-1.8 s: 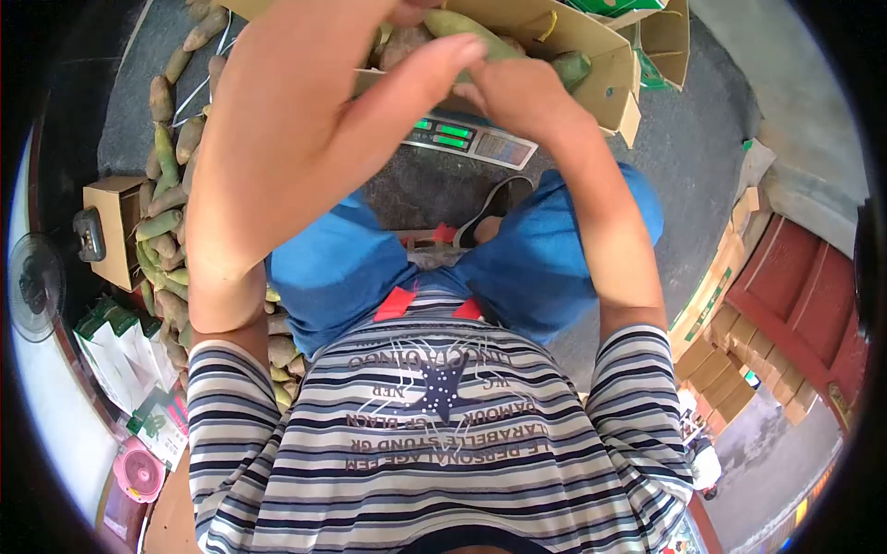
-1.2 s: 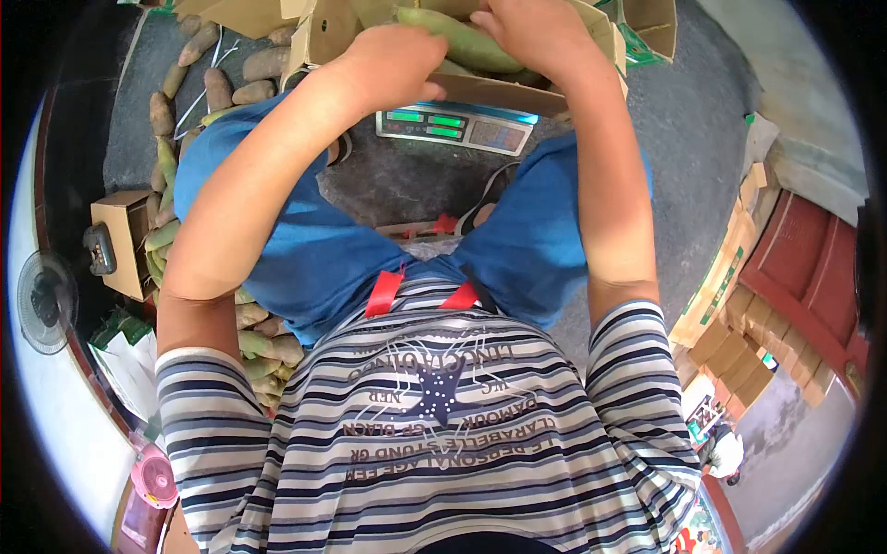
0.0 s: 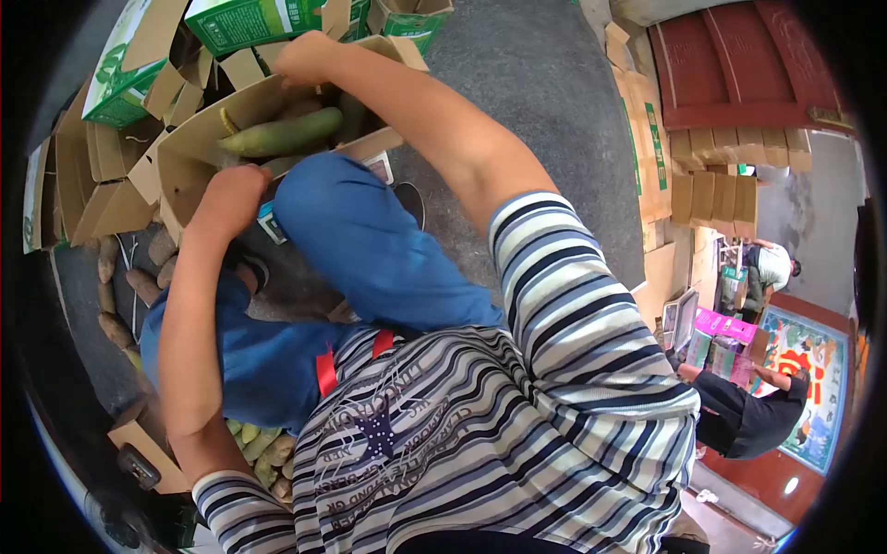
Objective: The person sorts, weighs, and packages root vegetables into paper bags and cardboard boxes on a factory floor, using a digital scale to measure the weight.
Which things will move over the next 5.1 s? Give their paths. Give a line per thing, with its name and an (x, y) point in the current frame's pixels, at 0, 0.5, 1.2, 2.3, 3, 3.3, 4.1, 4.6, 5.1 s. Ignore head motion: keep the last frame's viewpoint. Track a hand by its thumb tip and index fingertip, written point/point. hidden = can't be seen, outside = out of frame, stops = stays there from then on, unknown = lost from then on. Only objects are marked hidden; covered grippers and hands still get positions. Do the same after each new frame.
green printed cardboard box with yellow handles: (284, 125) (482, 143) (580, 240) stops
green printed cardboard box with yellow handles: (256, 21) (256, 21) (256, 21) (299, 60) (331, 107) (305, 103) (239, 151) (212, 184) (209, 179)
left hand: (254, 190)/(258, 185) (453, 156)/(451, 156) (285, 166)/(279, 151) (280, 214)/(269, 193) (288, 209)/(282, 181) (286, 211)/(281, 185) (194, 327)/(182, 322) (265, 379)/(252, 379) (271, 430)/(262, 426)
right hand: (287, 89)/(289, 75) (535, 150)/(541, 149) (601, 266)/(603, 276) outside (404, 133)/(387, 121) (366, 122)/(350, 111) (321, 129)/(310, 121) (292, 154)/(275, 141) (268, 182)/(260, 166)

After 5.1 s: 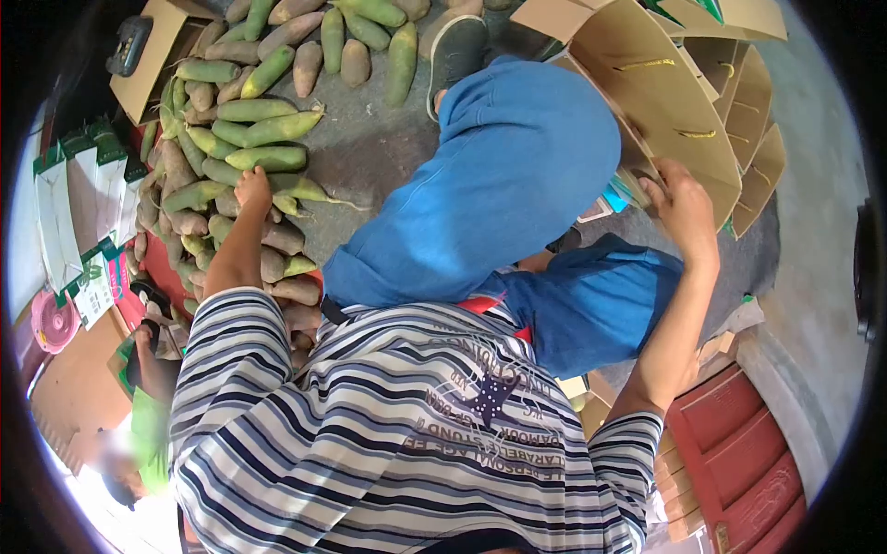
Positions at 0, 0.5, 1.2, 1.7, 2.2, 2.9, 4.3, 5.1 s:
green printed cardboard box with yellow handles: (651, 111) (670, 128) (683, 146) (680, 148) (674, 141) (664, 130) (671, 126) (647, 116)
green radish with a brownish end: hidden (288, 150) outside (675, 87) (631, 66) (572, 45) stops
plump purple-brown radish: hidden hidden (367, 232) (367, 232) (367, 232) (331, 224) hidden (619, 74)
left hand: (262, 187)/(259, 174) (300, 164)/(294, 139) outside (722, 45)/outside unknown

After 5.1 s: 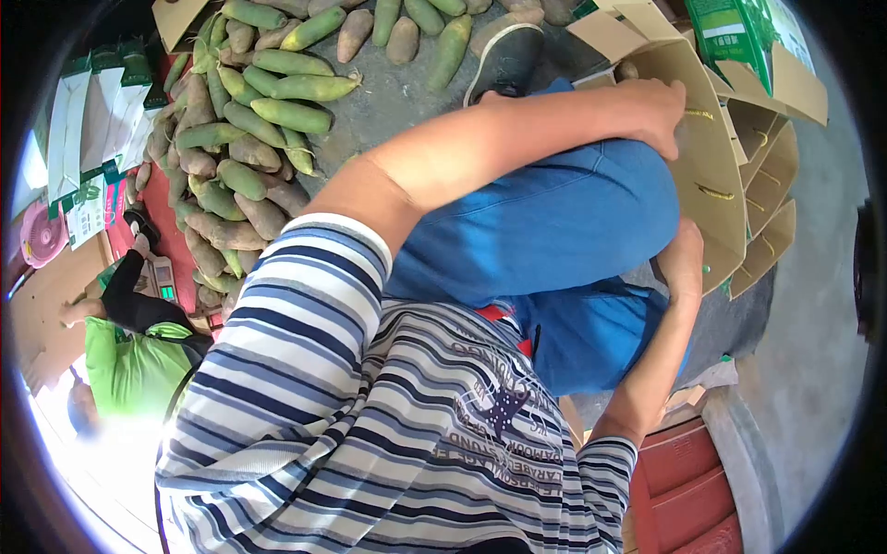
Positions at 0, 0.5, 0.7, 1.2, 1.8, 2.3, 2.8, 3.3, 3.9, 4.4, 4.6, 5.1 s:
green printed cardboard box with yellow handles: (686, 166) (679, 151) (677, 149) (686, 150) (696, 165) (686, 156) (685, 151) (691, 159) (692, 176) (688, 151) (688, 149) (684, 145)
short green radish: (383, 186) (383, 186) (340, 193) (381, 124) (702, 140) hidden hidden hidden hidden hidden hidden hidden
long green radish: (292, 116) (292, 116) (292, 116) (292, 116) (292, 116) (292, 116) (292, 116) (297, 115) (655, 49) (662, 175) stops
left hand: (671, 151)/(664, 102) (398, 112)/(388, 90) (355, 185)/(342, 158) (386, 123)/(368, 105) (643, 79)/(642, 41) (280, 179)/(280, 159) (262, 186)/(265, 166) (320, 137)/(329, 122) (632, 16)/outside (446, 80)/(442, 57) (336, 99)/(326, 74) (289, 95)/(268, 86)

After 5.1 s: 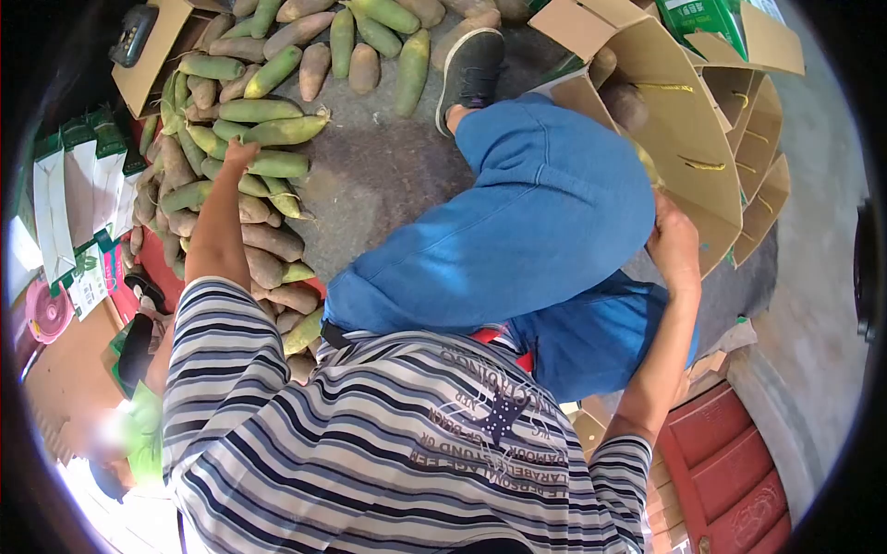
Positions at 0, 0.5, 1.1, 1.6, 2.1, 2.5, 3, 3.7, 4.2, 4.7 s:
green printed cardboard box with yellow handles: (665, 132) (664, 130) (675, 156) (673, 156) (677, 144) (656, 135) (653, 130) (667, 159) (674, 178) (685, 198)
curved green radish: (284, 132) (292, 143) (318, 116) (647, 87) (656, 134) stops
thick green radish: (277, 165) (277, 165) (277, 165) (277, 165) (277, 165) (266, 164) (265, 168) (341, 124) (686, 127) (664, 193)
left hand: (261, 144)/(240, 137) (270, 159)/(249, 161) (305, 114)/(283, 107) (678, 115)/(684, 50) (341, 141)/(334, 120) (279, 179)/(281, 147) (288, 169)/(289, 158) (353, 120)/(330, 100) (748, 196)/(754, 138) (778, 333)/(801, 314)
right hand: (640, 209)/(648, 193) (640, 210)/(648, 193) (643, 216)/(651, 205) (640, 215)/(650, 208) (641, 216)/(645, 199) (645, 216)/(645, 191) (650, 225)/(644, 193) (639, 214)/(645, 201) stops

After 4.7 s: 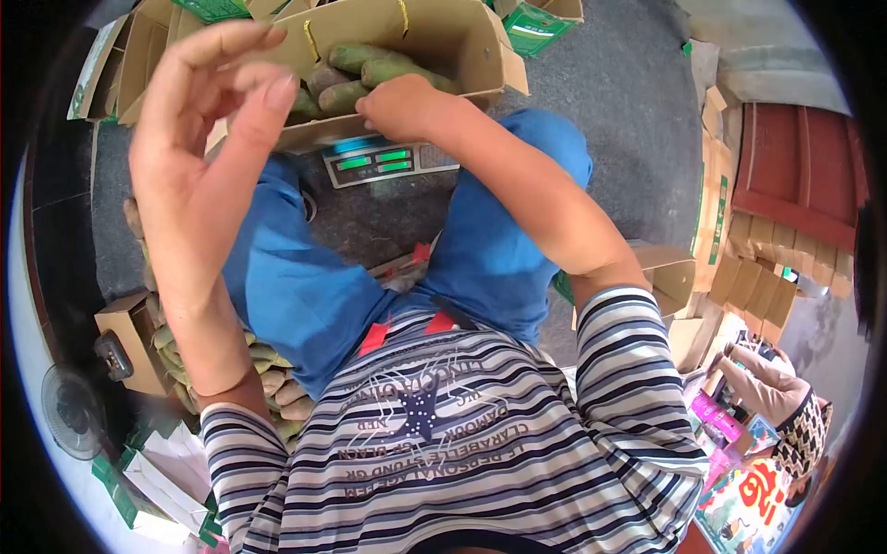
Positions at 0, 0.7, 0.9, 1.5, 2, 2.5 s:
green printed cardboard box with yellow handles: (381, 72) (364, 83) (368, 74) (368, 69) (502, 78) (644, 205)
left hand: (280, 81)/(265, 36) (234, 80)/(206, 81) (241, 88)/(224, 98) (245, 88)/(239, 99) (384, 43)/(373, 56) (585, 171)/(590, 166)
right hand: (372, 126)/(376, 118) (448, 28)/(449, 20) (498, 39)/(513, 35) (494, 58)/(500, 65) (613, 103)/(616, 108) (719, 203)/(722, 212)

